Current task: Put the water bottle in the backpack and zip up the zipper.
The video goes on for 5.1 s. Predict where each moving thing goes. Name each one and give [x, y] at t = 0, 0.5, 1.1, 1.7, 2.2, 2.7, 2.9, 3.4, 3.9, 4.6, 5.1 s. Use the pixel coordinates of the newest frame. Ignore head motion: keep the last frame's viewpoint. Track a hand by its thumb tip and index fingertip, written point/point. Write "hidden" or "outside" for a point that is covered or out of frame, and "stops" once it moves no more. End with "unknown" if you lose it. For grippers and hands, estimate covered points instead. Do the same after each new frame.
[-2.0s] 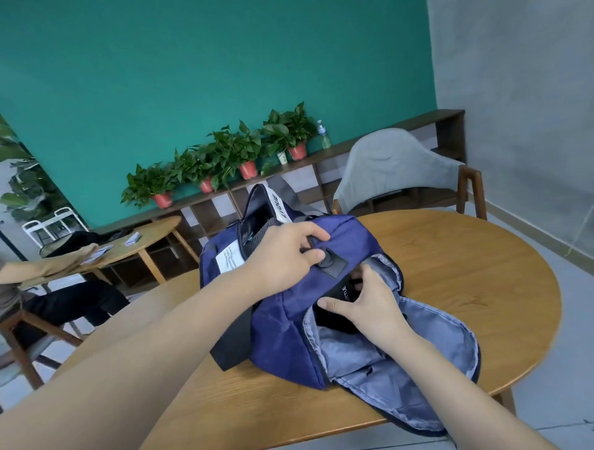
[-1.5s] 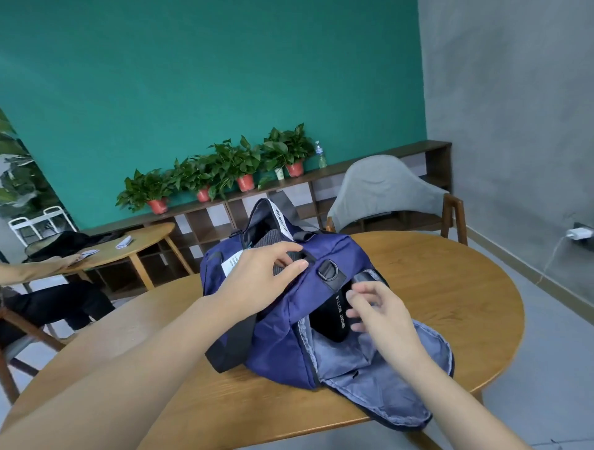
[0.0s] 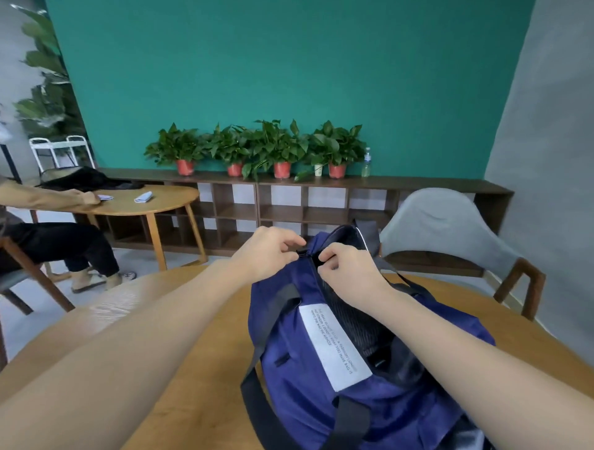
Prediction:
navy blue duffel bag: [357, 362] [354, 346] [352, 347] [347, 336] [347, 334] [345, 330] [344, 331] [347, 340] [349, 350] [373, 368] [394, 394]
left hand: [294, 255]/[302, 243] [299, 260]/[309, 255] [300, 257]/[305, 251] [296, 259]/[306, 240] [290, 253]/[296, 246] [269, 244]/[272, 244] [285, 251]/[291, 240] [309, 261]/[312, 262] [319, 258]/[328, 254] [375, 289]/[373, 283] [446, 326]/[445, 329]
right hand: [326, 265]/[320, 259] [314, 269]/[312, 262] [311, 267]/[308, 258] [307, 251]/[302, 249] [309, 256]/[305, 253] [327, 273]/[322, 268] [332, 273]/[329, 269] [345, 279]/[342, 274] [406, 310]/[403, 305] [481, 341]/[475, 334] [502, 369]/[498, 359]

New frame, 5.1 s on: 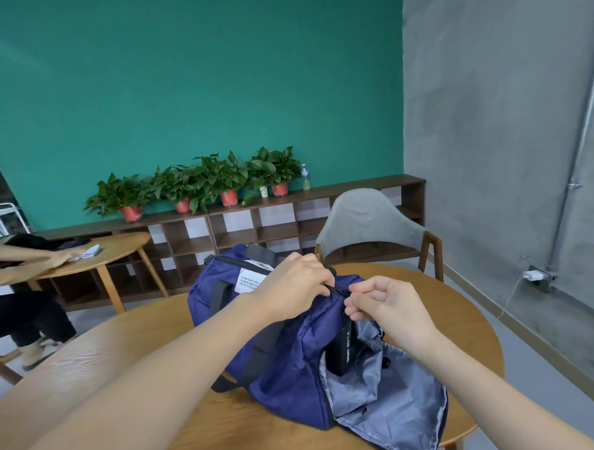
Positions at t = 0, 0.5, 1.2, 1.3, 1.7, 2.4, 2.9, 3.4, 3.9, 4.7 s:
navy blue duffel bag: [288, 332] [292, 338] [317, 348] [324, 346] [306, 335] [312, 330] [311, 340] [298, 357] stops
left hand: [326, 284]/[328, 287] [369, 354]/[379, 346] outside outside [352, 361]/[358, 336] [361, 343]/[363, 311] [352, 336]/[349, 330] [345, 353]/[349, 337] [352, 352]/[348, 357] [333, 345]/[347, 353]
right hand: [355, 300]/[353, 295] [409, 348]/[412, 341] [432, 333]/[391, 354] [434, 325]/[382, 343] [396, 327]/[391, 320] [381, 333]/[381, 340] [370, 332]/[372, 342] [357, 360]/[360, 364] [352, 378]/[350, 359] [348, 367]/[356, 362]

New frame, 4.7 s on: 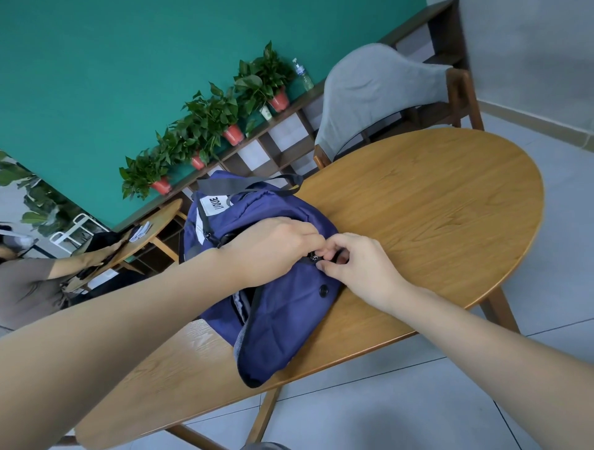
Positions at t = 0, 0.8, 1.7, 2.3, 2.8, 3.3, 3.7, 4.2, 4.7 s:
navy blue duffel bag: [262, 269] [260, 264] [254, 266] [251, 260] [241, 270] [238, 268] [243, 265] [244, 252] [264, 233]
left hand: [297, 249]/[313, 253] [278, 225]/[291, 234] [268, 232]/[271, 233] [270, 241]/[270, 242] [248, 255]/[253, 256] [260, 294]/[265, 292] [281, 312]/[283, 310] [315, 314]/[316, 311] [322, 294]/[317, 275]
right hand: [318, 266]/[319, 260] [321, 259]/[329, 257] [300, 230]/[298, 227] [320, 219]/[314, 207] [275, 243]/[271, 241] [290, 253]/[269, 257] [284, 267]/[280, 275] [301, 246]/[291, 249] [407, 165]/[393, 164]

